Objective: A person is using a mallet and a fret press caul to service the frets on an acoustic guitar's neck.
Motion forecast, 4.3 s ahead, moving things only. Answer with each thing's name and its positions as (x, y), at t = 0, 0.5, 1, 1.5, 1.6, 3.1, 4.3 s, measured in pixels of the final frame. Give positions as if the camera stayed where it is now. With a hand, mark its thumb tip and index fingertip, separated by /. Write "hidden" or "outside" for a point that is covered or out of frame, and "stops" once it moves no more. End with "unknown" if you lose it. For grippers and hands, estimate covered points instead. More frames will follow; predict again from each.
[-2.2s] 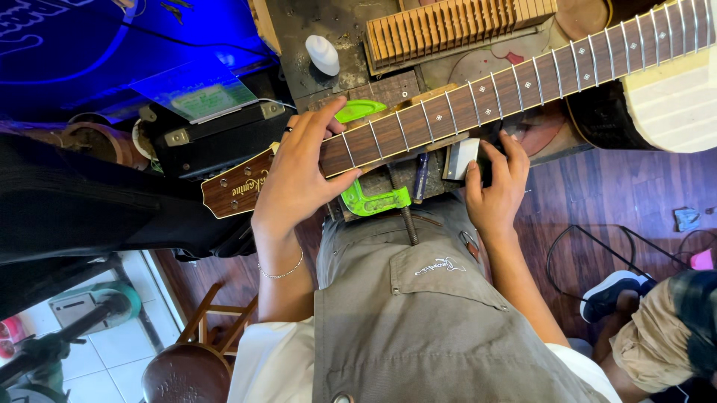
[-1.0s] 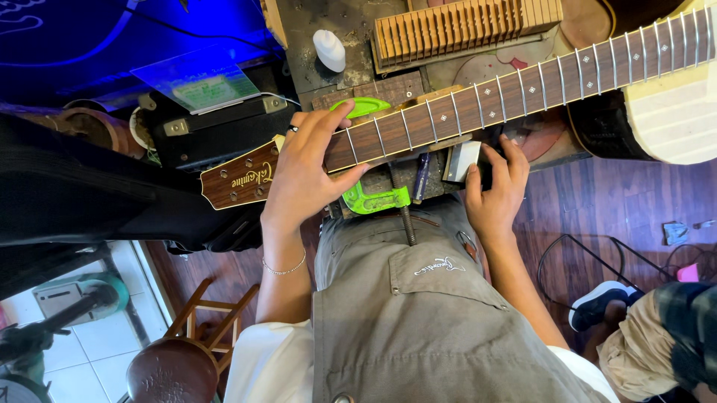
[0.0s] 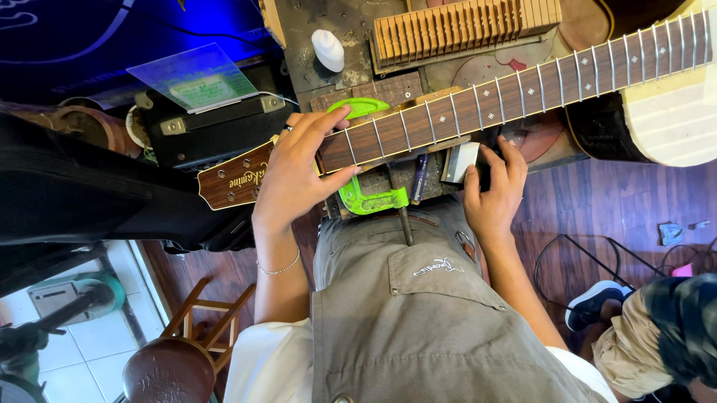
left hand: (358, 171)/(351, 108) (366, 172)/(353, 111) (356, 174)/(358, 119) (360, 170)/(357, 125) (360, 170)/(357, 128) (361, 168)/(358, 138) (349, 123)/(353, 108)

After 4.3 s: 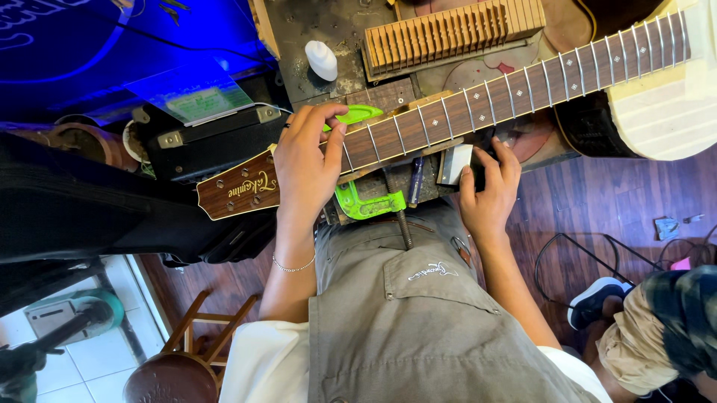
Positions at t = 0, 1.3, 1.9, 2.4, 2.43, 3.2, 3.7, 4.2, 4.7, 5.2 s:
left hand: (342, 128)/(346, 113) (348, 130)/(348, 109) (350, 124)/(348, 116) (353, 128)/(340, 96) (354, 127)/(341, 97) (388, 144)/(370, 124) (387, 166)/(372, 124) (382, 162)/(381, 118) (380, 162)/(386, 125) (381, 159)/(385, 126)

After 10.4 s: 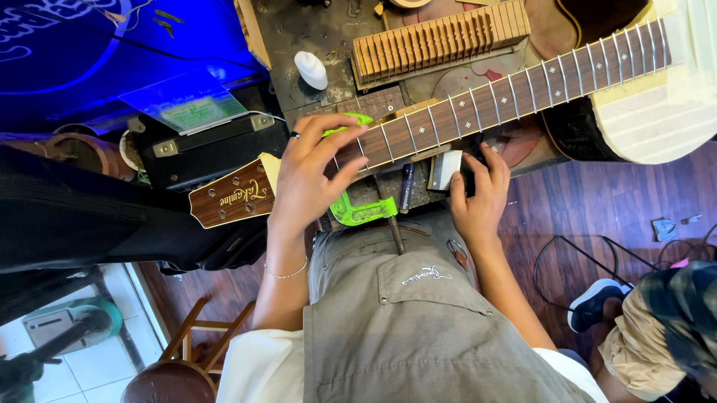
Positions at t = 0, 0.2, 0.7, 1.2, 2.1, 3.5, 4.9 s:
left hand: (367, 165)/(369, 131) (351, 145)/(349, 125) (349, 143)/(349, 132) (352, 146)/(349, 123) (366, 173)/(351, 173) (422, 242)/(416, 238) (537, 240)/(515, 235)

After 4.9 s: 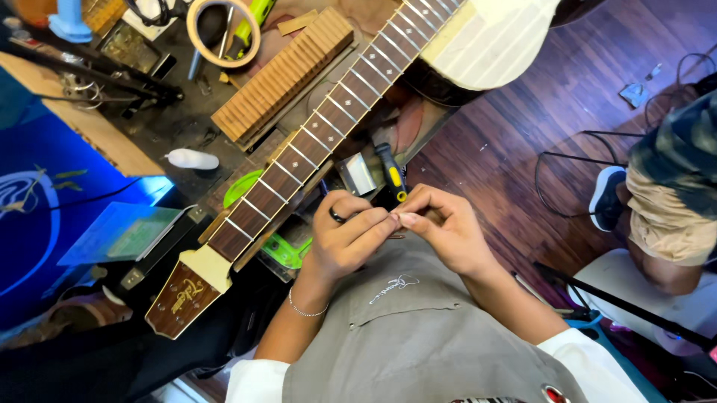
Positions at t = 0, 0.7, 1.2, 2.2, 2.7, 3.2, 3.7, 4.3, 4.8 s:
metal fret press caul block: (356, 175) (356, 175) (355, 187) (319, 152) stops
mallet with black and yellow handle: (385, 157) (385, 157) (385, 157) (385, 157) (385, 157) (385, 157) (385, 157) (405, 168) (328, 168)
left hand: (401, 222)/(392, 224) (344, 197)/(333, 199) (321, 171)/(295, 146) (289, 177)/(275, 158) (333, 184)/(275, 137) (343, 183)/(267, 124) (331, 179)/(273, 125) (330, 180)/(284, 132) (334, 178)/(285, 138)
right hand: (403, 218)/(401, 219) (368, 183)/(359, 175) (362, 201)/(339, 173) (331, 180)/(292, 130) (323, 181)/(283, 134) (329, 180)/(278, 125) (316, 197)/(276, 129) (408, 195)/(413, 174) (355, 210)/(343, 163)

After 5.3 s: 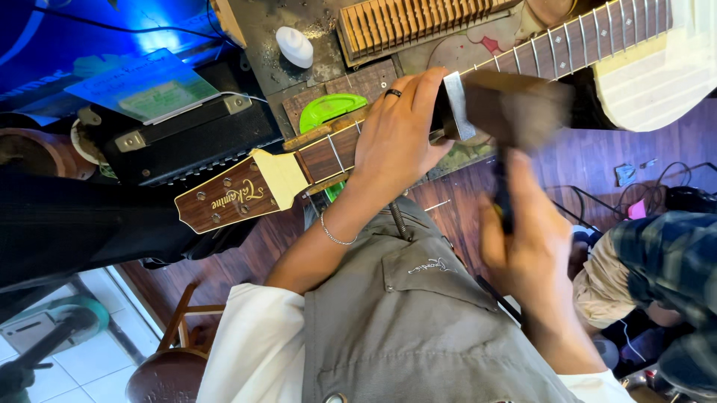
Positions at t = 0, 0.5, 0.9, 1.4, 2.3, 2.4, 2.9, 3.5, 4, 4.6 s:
metal fret press caul block: (455, 107) (452, 109) (451, 109) (456, 111) (387, 143) (399, 159) (481, 186) (461, 155) (443, 156) (439, 167)
mallet with black and yellow handle: (510, 140) (529, 181) (519, 147) (501, 91) (469, 140) (470, 138) (476, 134) stops
acoustic guitar: (511, 69) (511, 69) (511, 69) (511, 69) (511, 69) (511, 69) (511, 69) (511, 69) (502, 77) (482, 86)
left hand: (447, 143)/(440, 80) (448, 142)/(438, 83) (447, 141)/(437, 81) (448, 144)/(435, 79) (428, 164)/(377, 106) (435, 180)/(393, 117) (472, 190)/(482, 154) (356, 152)/(324, 115) (305, 143)/(286, 141) (264, 162)/(247, 172)
right hand: (497, 203)/(537, 158) (493, 232)/(532, 195) (498, 211)/(537, 161) (497, 172)/(519, 94) (462, 155)/(487, 121) (461, 160)/(488, 125) (455, 204)/(468, 154) (466, 156)/(468, 146) (434, 163)/(439, 149) (432, 176)/(438, 161)

